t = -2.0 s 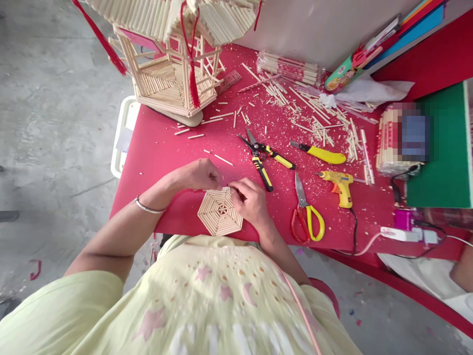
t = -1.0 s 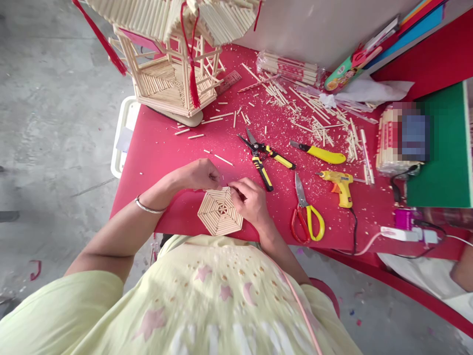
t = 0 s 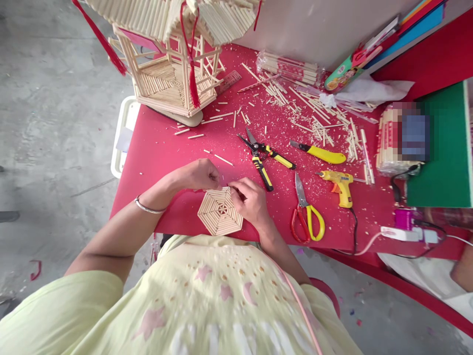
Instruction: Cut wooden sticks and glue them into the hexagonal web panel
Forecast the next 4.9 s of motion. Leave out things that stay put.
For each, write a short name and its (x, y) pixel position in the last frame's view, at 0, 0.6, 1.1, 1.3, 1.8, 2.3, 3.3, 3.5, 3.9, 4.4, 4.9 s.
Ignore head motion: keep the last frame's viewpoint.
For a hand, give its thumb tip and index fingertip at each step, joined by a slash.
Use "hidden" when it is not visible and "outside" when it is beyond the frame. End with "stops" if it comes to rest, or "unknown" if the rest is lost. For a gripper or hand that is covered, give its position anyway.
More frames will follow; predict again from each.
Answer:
scissors with red and yellow handles: (305, 210) (305, 210) (305, 210) (305, 210) (305, 210) (305, 210) (305, 210) (303, 210) (303, 209) (279, 206) (242, 183)
thin wooden stick: (225, 187) (225, 187) (225, 187) (225, 187) (225, 187) (224, 188) (225, 181) (227, 174) (230, 169) (228, 164) (222, 163)
left hand: (218, 188)/(212, 189) (217, 187)/(213, 189) (218, 187)/(213, 190) (218, 188)/(213, 189) (219, 188)/(213, 190) (218, 188)/(211, 189) (221, 184)/(215, 186) (228, 177)/(225, 177) (231, 176)/(232, 171) (229, 165)/(228, 165) (224, 164)/(225, 162)
right hand: (234, 190)/(227, 186) (234, 190)/(227, 186) (234, 190)/(227, 186) (234, 190)/(227, 186) (234, 190)/(227, 186) (234, 190)/(227, 186) (271, 200)/(269, 189) (308, 223)/(317, 207) (302, 225)/(316, 204) (269, 219)/(278, 189) (231, 193)/(241, 174)

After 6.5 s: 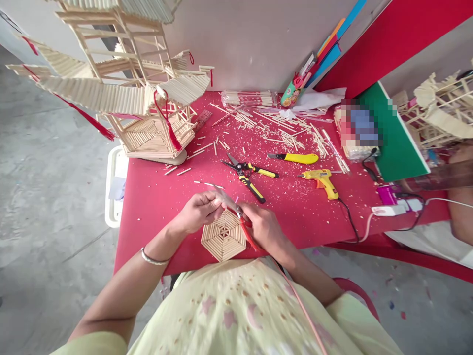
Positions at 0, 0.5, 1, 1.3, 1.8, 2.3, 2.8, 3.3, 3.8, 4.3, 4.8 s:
scissors with red and yellow handles: (241, 216) (279, 224) (294, 226) (297, 227) (297, 227) (297, 227) (297, 227) (295, 226) (301, 234) (246, 211) (240, 209)
thin wooden stick: (222, 202) (219, 199) (220, 207) (221, 209) (222, 210) (222, 212) (223, 212) (228, 199) (227, 201) (222, 200) (213, 196)
left hand: (223, 199)/(221, 211) (221, 200)/(219, 201) (214, 208)/(213, 212) (215, 210)/(215, 214) (217, 212)/(217, 214) (217, 213)/(215, 215) (217, 213)/(215, 215) (227, 205)/(226, 203) (226, 203)/(226, 202) (224, 202)/(225, 203) (220, 198)/(221, 198)
right hand: (246, 218)/(237, 209) (275, 229)/(274, 214) (300, 225)/(293, 209) (241, 231)/(232, 225) (240, 231)/(231, 226) (240, 232)/(232, 226) (239, 231)/(231, 225) (311, 240)/(302, 217) (308, 243)/(302, 223) (238, 224)/(240, 198) (231, 224)/(233, 201)

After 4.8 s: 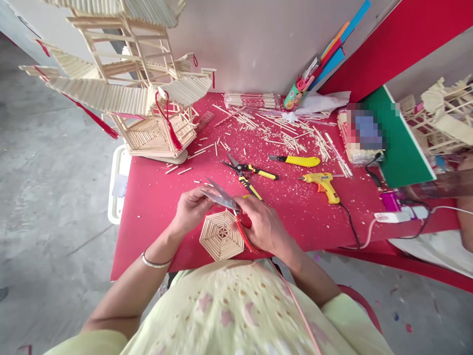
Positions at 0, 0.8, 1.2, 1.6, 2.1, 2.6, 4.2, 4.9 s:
scissors with red and yellow handles: (237, 210) (238, 210) (238, 210) (240, 212) (241, 209) (242, 213) (300, 224) (300, 230)
thin wooden stick: (211, 196) (211, 197) (214, 198) (216, 200) (220, 199) (217, 201) (222, 208) (222, 210)
left hand: (218, 198)/(219, 198) (219, 198)/(220, 202) (218, 197)/(217, 204) (218, 199)/(220, 205) (216, 199)/(220, 203) (216, 199)/(219, 203) (218, 208)/(218, 212) (218, 210)/(219, 213)
right hand: (229, 225)/(232, 201) (230, 226)/(232, 200) (231, 222)/(232, 200) (231, 229)/(232, 201) (233, 220)/(235, 201) (232, 227)/(234, 202) (301, 230)/(300, 214) (241, 227)/(237, 219)

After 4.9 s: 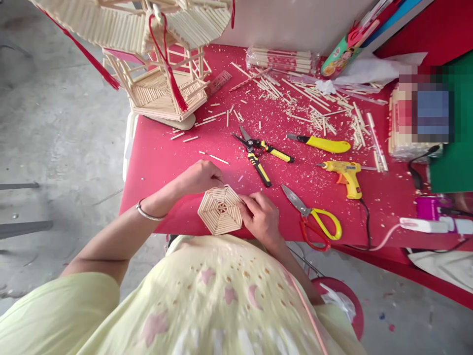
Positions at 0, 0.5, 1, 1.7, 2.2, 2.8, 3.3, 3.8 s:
thin wooden stick: (224, 185) (223, 188) (223, 189) (224, 188) (214, 175) (215, 178) stops
yellow hot glue gun: (347, 175) (347, 175) (347, 175) (347, 175) (345, 173) (305, 171) (244, 172) (242, 174)
left hand: (220, 184)/(221, 188) (218, 187)/(218, 191) (217, 187)/(219, 191) (217, 187)/(218, 190) (216, 176)/(211, 180) (210, 182)/(213, 181) (208, 180)/(212, 185) (206, 181)/(211, 186)
right hand: (241, 204)/(239, 197) (240, 205)/(238, 198) (240, 206)/(237, 199) (239, 206)/(236, 198) (344, 202)/(352, 192) (302, 189)/(307, 187) (245, 181)/(253, 170) (243, 184)/(251, 173)

